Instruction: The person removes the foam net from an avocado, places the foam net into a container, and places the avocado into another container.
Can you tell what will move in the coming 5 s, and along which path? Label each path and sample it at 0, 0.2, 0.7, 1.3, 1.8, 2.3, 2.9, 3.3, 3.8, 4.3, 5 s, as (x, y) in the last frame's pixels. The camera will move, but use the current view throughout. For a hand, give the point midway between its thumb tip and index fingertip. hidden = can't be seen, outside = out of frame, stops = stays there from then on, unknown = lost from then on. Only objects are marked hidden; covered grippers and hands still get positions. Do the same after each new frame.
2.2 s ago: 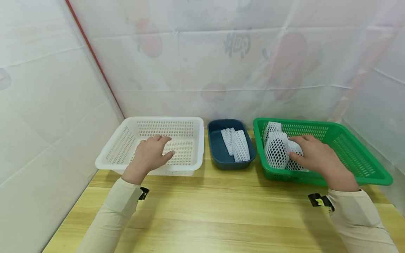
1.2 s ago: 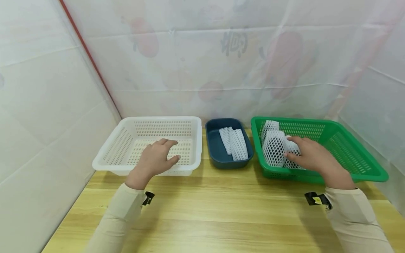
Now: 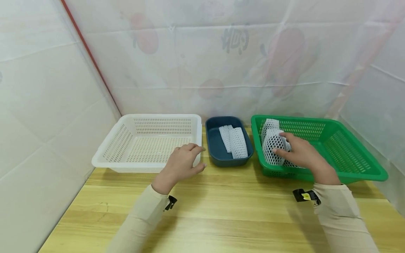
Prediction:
dark green avocado: (273, 148) (273, 148) (273, 148) (272, 148) (272, 148) (273, 149) (275, 146) (276, 144) (276, 144) (269, 144) (255, 148)
white foam net sleeve: (273, 145) (273, 145) (273, 145) (272, 146) (272, 146) (273, 147) (275, 144) (276, 142) (275, 141) (267, 140) (253, 145)
left hand: (207, 158) (211, 159) (220, 163) (229, 169) (234, 169) (236, 174) (238, 173) (238, 171) (232, 169) (224, 169) (214, 172)
right hand: (281, 141) (279, 140) (274, 141) (272, 148) (273, 148) (272, 148) (275, 144) (277, 142) (276, 141) (272, 139) (259, 146)

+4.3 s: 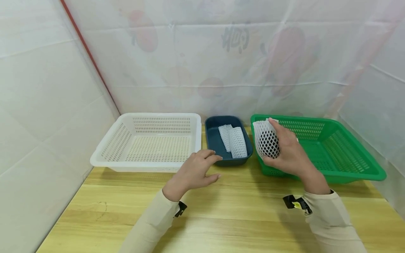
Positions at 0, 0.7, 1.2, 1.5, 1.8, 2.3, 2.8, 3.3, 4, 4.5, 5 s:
dark green avocado: (269, 143) (255, 148) (246, 153) (239, 158) (235, 162) (229, 169) (225, 173) stops
white foam net sleeve: (267, 140) (253, 144) (243, 150) (237, 155) (233, 160) (227, 167) (222, 171) (219, 173) (221, 174) stops
left hand: (224, 169) (214, 171) (215, 180) (214, 185) (212, 186) (206, 183) (200, 184) (195, 183) (197, 183) (202, 178) (205, 177)
right hand: (271, 139) (259, 145) (248, 151) (243, 157) (239, 162) (234, 170) (230, 173) (233, 173) (236, 174) (240, 172) (242, 172)

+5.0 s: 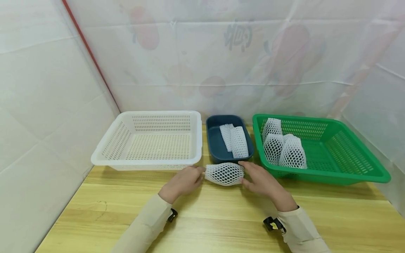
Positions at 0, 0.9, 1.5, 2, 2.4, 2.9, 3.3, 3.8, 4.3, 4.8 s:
dark green avocado: (226, 174) (227, 176) (226, 176) (223, 177) (219, 176) (215, 176) stops
left hand: (206, 177) (213, 179) (217, 180) (215, 181) (213, 180) (213, 177) (211, 179) (212, 180) (218, 179) (220, 180)
right hand: (243, 173) (244, 174) (245, 175) (246, 176) (248, 176) (252, 176) (254, 177) (253, 177) (239, 178) (231, 179)

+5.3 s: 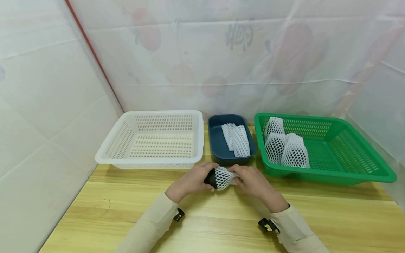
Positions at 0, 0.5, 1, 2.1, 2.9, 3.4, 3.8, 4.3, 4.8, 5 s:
dark green avocado: (215, 178) (210, 179) (210, 179) (204, 181) (199, 173) (195, 166) (184, 156) (179, 153) (171, 149) (169, 148)
white foam net sleeve: (226, 178) (234, 176) (235, 176) (235, 163) (236, 147) (232, 141) (223, 136) (222, 144) stops
left hand: (219, 180) (213, 182) (212, 182) (206, 184) (202, 176) (197, 169) (186, 159) (181, 155) (173, 151) (171, 149)
right hand: (235, 177) (244, 175) (245, 175) (246, 162) (246, 141) (243, 135) (235, 131) (232, 135) (227, 144) (223, 147)

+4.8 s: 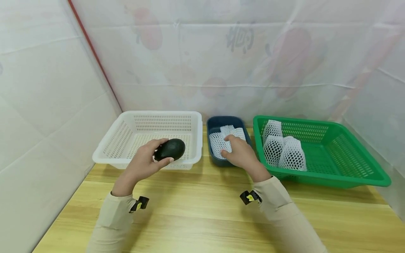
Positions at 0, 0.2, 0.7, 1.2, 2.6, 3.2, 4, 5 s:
dark green avocado: (170, 150) (168, 148) (164, 147) (159, 150) stops
left hand: (172, 151) (169, 150) (166, 147) (159, 146) (193, 157) (208, 163) (227, 173) (235, 177)
right hand: (226, 146) (221, 149) (211, 154) (203, 160) (223, 160) (236, 159) (254, 157) (278, 152)

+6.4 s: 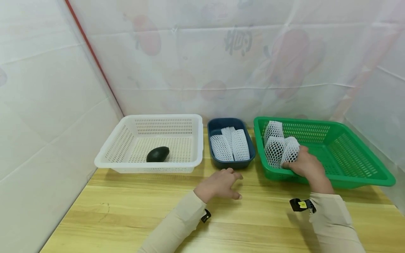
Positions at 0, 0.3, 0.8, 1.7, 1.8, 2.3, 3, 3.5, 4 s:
avocado wrapped in white foam net: (291, 152) (291, 151) (293, 145) (284, 144) (281, 145) (270, 145) (246, 155) (237, 166) (228, 171)
left hand: (246, 190) (248, 189) (248, 180) (237, 176) (235, 177) (226, 183) (216, 185) (210, 186) (202, 184)
right hand: (297, 159) (299, 155) (300, 145) (291, 147) (288, 148) (276, 148) (254, 159) (243, 170) (234, 176)

